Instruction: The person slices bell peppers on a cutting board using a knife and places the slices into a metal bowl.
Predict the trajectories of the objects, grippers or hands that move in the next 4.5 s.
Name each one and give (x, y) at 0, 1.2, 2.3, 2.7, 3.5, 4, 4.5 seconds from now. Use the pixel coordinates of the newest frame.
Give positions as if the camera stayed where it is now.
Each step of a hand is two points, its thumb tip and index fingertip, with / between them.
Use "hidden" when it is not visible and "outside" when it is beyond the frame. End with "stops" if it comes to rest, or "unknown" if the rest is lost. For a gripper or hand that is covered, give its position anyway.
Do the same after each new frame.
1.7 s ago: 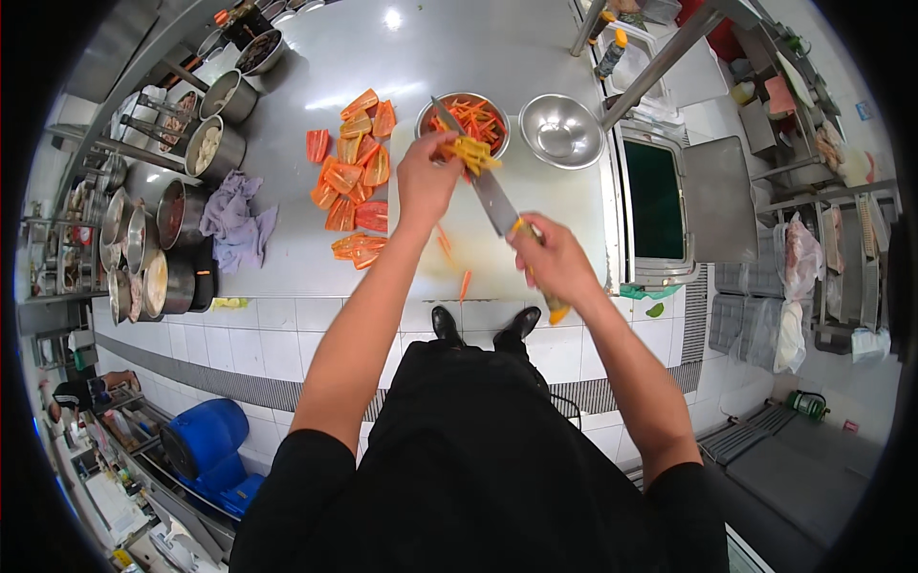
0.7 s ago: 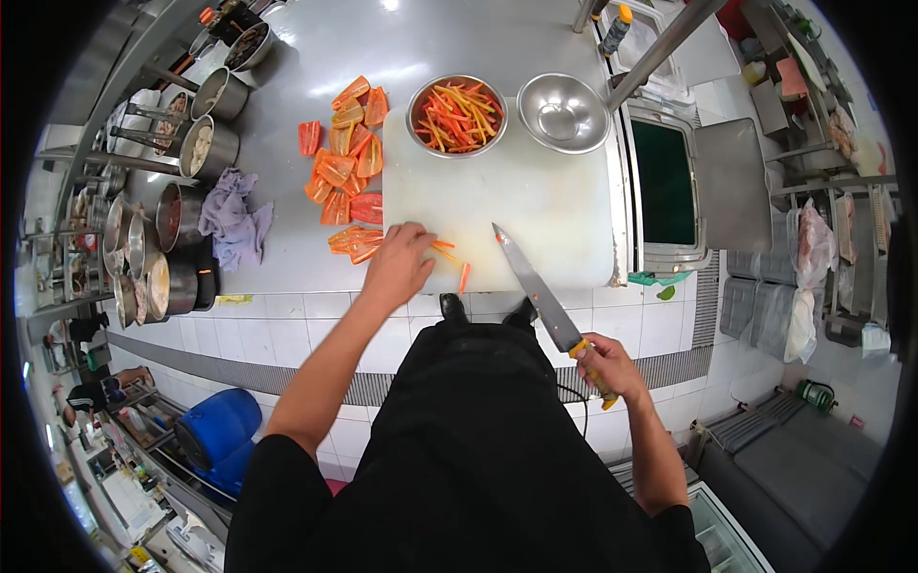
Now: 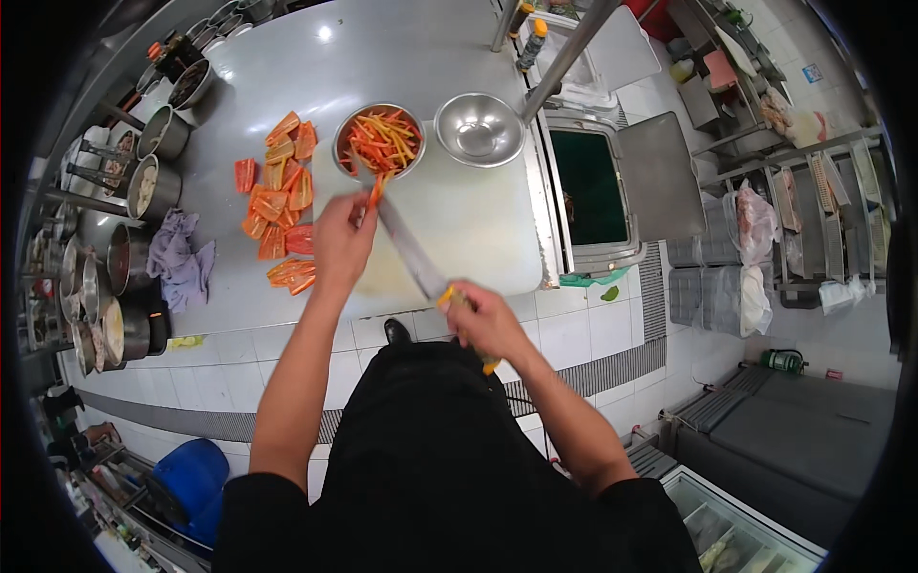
yellow-handled knife: (417, 262) (492, 313) (453, 322) (433, 300) (422, 289) (420, 293) (425, 307)
orange-red pepper piece: (273, 241) (273, 241) (392, 275) (392, 279) (390, 277) (388, 281) (382, 281)
left hand: (371, 208)/(364, 194) (278, 248)/(273, 246) (388, 290)/(387, 259) (389, 294)/(388, 262) (389, 296)/(386, 265) (384, 298)/(381, 267) (381, 297)/(377, 267)
right hand: (440, 301)/(436, 296) (515, 354)/(515, 345) (489, 373)/(497, 355) (467, 339)/(479, 333) (455, 336)/(468, 327) (452, 336)/(465, 324) (457, 345)/(469, 336)

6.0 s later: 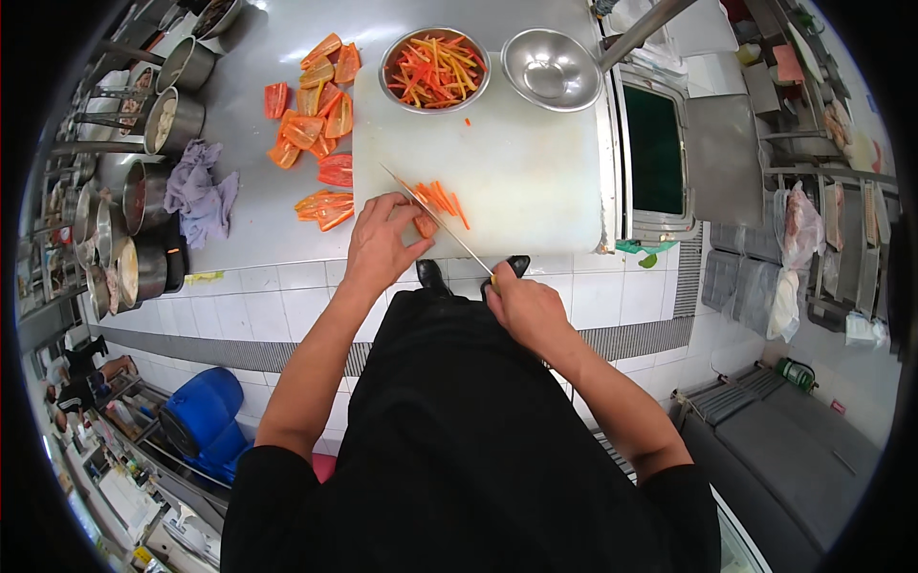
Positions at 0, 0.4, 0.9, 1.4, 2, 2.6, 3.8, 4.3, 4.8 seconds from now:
yellow-handled knife: (458, 241) (475, 264) (464, 251) (448, 235) (454, 246) (498, 237) (468, 184) (526, 139) (493, 248)
orange-red pepper piece: (425, 223) (421, 218) (422, 218) (421, 218) (424, 212) (444, 197) (420, 118) hidden hidden
left hand: (423, 236)/(416, 205) (417, 233)/(411, 206) (421, 233)/(414, 206) (420, 232)/(413, 208) (413, 221)/(410, 208) (477, 250)/(472, 208) (425, 134)/(408, 94) (383, 89)/(379, 63) (441, 203)/(436, 170)
right hand: (491, 287)/(504, 278) (507, 311)/(522, 301) (496, 294)/(508, 283) (484, 284)/(497, 273) (487, 294)/(502, 284) (542, 290)/(531, 259) (489, 230)/(488, 221) (544, 183)/(544, 177) (517, 287)/(517, 289)

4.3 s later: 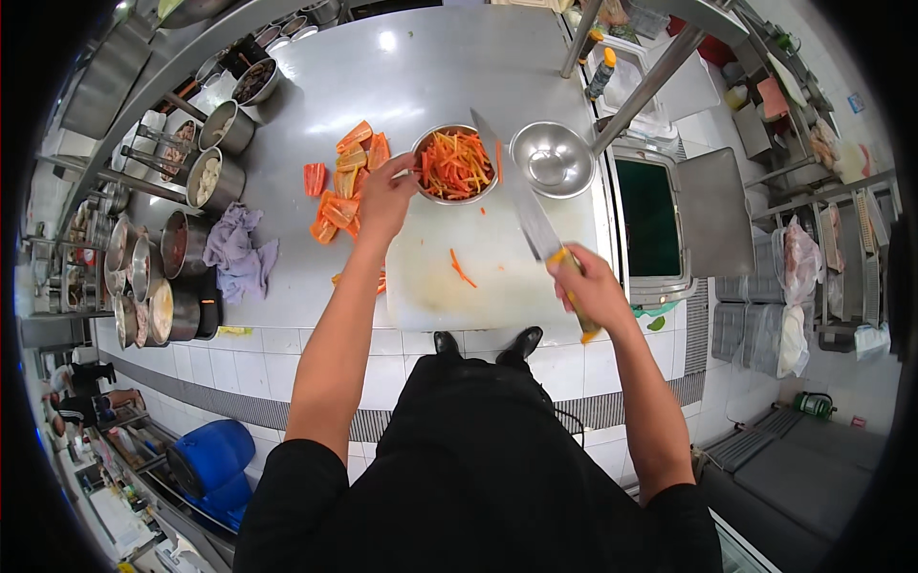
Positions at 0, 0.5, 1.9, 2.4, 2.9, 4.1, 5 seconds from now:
yellow-handled knife: (535, 226) (508, 322) (584, 304) (576, 284) (495, 312) (396, 433) (441, 417)
metal bowl of pepper strips: (455, 163) (455, 163) (455, 166) (414, 229) (349, 503) outside outside
left hand: (414, 180)/(410, 155) (463, 283)/(458, 253) (422, 179)/(409, 162) (390, 268)/(386, 249) (374, 522)/(359, 519) outside outside
right hand: (550, 265)/(550, 259) (529, 356)/(529, 358) (600, 351)/(598, 351) (583, 318)/(583, 309) (528, 326)/(527, 322) (424, 440)/(429, 434) (475, 431)/(470, 414)

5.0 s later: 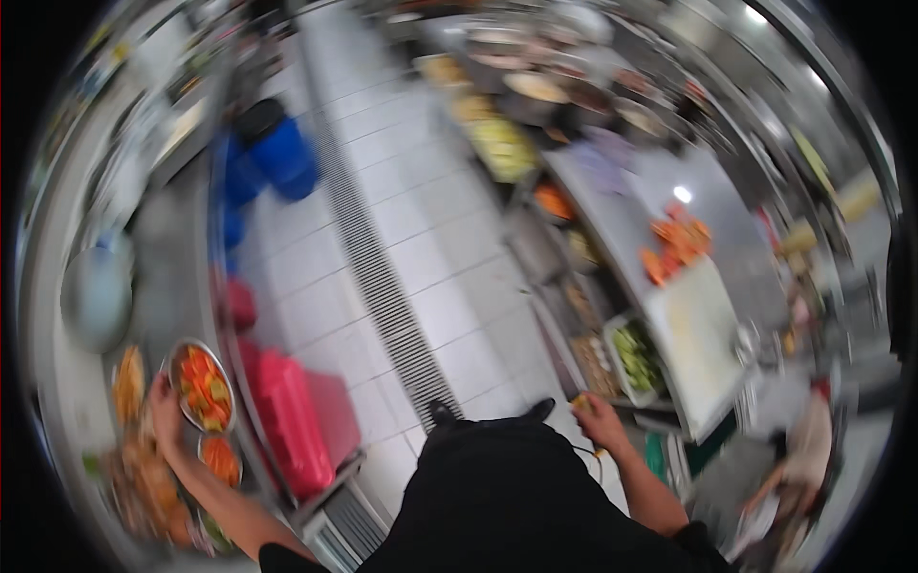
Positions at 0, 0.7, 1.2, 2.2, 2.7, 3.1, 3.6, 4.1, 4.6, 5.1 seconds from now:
yellow-handled knife: (564, 375) (683, 431) (666, 447) (676, 383) (672, 380) (672, 364) (673, 399) (673, 381) (675, 377) (670, 364)
metal bowl of pepper chunks: (202, 387) (718, 289) (733, 297) stops
yellow pepper piece: (695, 235) (695, 235) (695, 235) (688, 328) (687, 329) (688, 330) (698, 334) (690, 327) stops
left hand: (179, 378)/(180, 363) (677, 272)/(673, 267) (659, 208)/(654, 207) (675, 315)/(671, 316) (677, 315)/(672, 315) (675, 313)/(670, 311) (685, 326)/(691, 330) (673, 321)/(679, 315) stops
right hand: (573, 408)/(576, 397) (671, 458)/(673, 454) (650, 467)/(652, 466) (666, 410)/(668, 414) (662, 412)/(666, 418) (663, 392)/(665, 397) (662, 424)/(663, 429) (662, 412)/(665, 418) (666, 413)/(669, 418) (660, 395)/(663, 401)

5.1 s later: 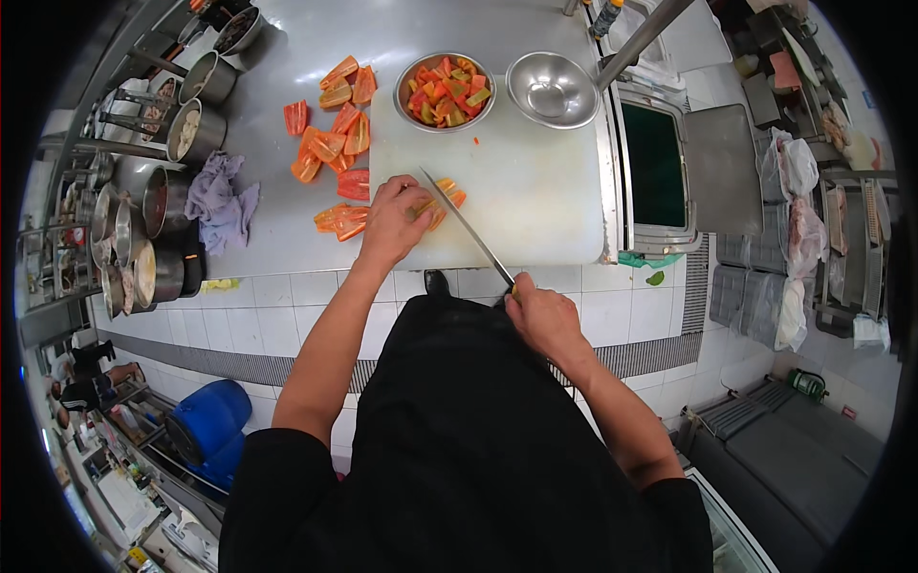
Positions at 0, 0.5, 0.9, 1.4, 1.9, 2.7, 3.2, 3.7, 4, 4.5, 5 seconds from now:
yellow-handled knife: (485, 251) (482, 272) (464, 245) (478, 252) (495, 149) (502, 243) (548, 240) (547, 266) (529, 268) (501, 277) (497, 276)
yellow pepper piece: (440, 202) (436, 206) (435, 197) (445, 189) (435, 96) hidden hidden hidden hidden hidden hidden
orange-yellow pepper piece: (359, 135) (359, 135) (359, 135) (359, 135) (359, 135) (359, 135) (359, 135) (359, 135) (354, 140) (441, 210) (446, 210)
left hand: (426, 210)/(425, 197) (421, 215)/(418, 203) (401, 199)/(395, 185) (442, 203)/(438, 167) (438, 103)/(425, 73) (440, 160)/(436, 144) (426, 81)/(430, 67) (347, 136)/(337, 146) (348, 153)/(346, 160) (429, 214)/(418, 220) (435, 207)/(432, 212)
right hand: (512, 298)/(525, 292) (508, 321)/(523, 312) (496, 292)/(509, 284) (494, 288)/(498, 290) (506, 192)/(525, 190) (515, 284)/(521, 288) (549, 286)/(551, 284) (551, 314)/(561, 296) (540, 317)/(552, 298) (523, 326)/(536, 316) (521, 325)/(535, 317)

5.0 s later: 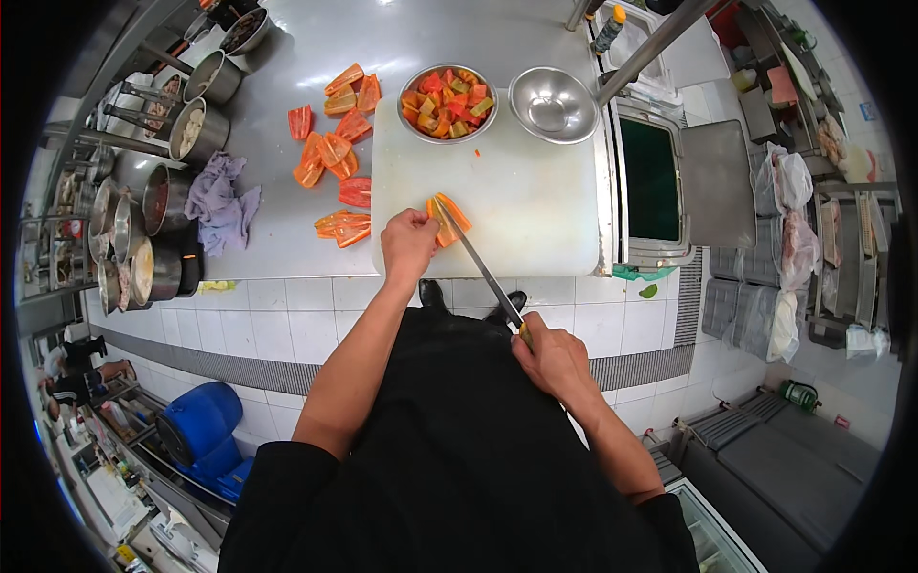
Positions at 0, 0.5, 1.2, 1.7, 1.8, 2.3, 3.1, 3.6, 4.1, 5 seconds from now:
yellow-handled knife: (495, 285) (476, 251) (508, 274) (515, 276) (510, 282) (483, 263) (466, 265) (477, 265) (499, 169) (522, 265)
orange-yellow pepper piece: (448, 219) (453, 217) (449, 217) (448, 220) (447, 219) (446, 214) (434, 212) (443, 207) (439, 95) hidden
red pepper piece: (354, 192) (354, 192) (354, 192) (354, 192) (354, 192) (354, 192) (354, 192) (354, 192) (363, 189) (377, 184)
left hand: (435, 216)/(432, 220) (431, 216)/(427, 223) (438, 223)/(435, 208) (440, 226)/(438, 209) (440, 224)/(438, 209) (441, 223)/(439, 210) (411, 217)/(406, 203) (446, 216)/(444, 181) (436, 109)/(434, 80) (369, 182)/(368, 177)
right hand: (517, 334)/(531, 327) (506, 297)/(519, 290) (526, 322)/(539, 316) (534, 329)/(547, 320) (535, 335)/(548, 327) (507, 313)/(522, 309) (496, 308)/(508, 299) (487, 299)/(491, 301) (504, 205)/(522, 198) (539, 318)/(551, 304)

